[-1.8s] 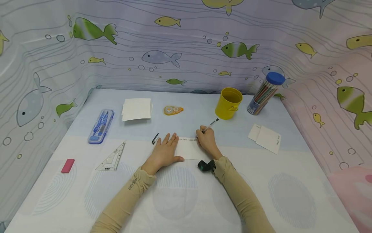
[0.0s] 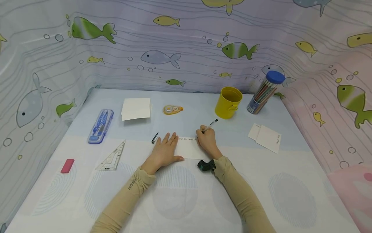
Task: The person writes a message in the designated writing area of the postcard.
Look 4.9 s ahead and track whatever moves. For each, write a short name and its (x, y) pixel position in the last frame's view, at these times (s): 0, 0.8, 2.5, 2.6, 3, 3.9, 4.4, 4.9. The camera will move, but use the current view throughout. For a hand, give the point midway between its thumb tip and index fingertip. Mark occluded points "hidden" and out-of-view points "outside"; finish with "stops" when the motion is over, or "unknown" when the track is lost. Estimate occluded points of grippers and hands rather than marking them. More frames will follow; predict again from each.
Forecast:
clear pen with black grip: (208, 128) (207, 129) (207, 127) (207, 128) (207, 127) (214, 129) (216, 129) (217, 129)
right hand: (198, 134) (197, 134) (198, 135) (198, 135) (198, 135) (201, 131) (202, 128) (204, 128)

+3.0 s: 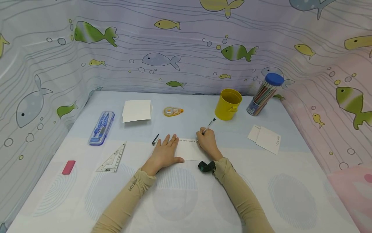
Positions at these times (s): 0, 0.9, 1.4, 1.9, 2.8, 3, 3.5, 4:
clear pen with black grip: (207, 129) (214, 130) (216, 130) (217, 130) (218, 130) (217, 130) (214, 130) (212, 131)
black pen cap: (155, 140) (155, 140) (155, 140) (156, 138) (158, 135) (164, 132) (169, 132) (175, 131)
right hand: (198, 136) (201, 133) (202, 130) (204, 129) (205, 129) (203, 128) (198, 129) (197, 130)

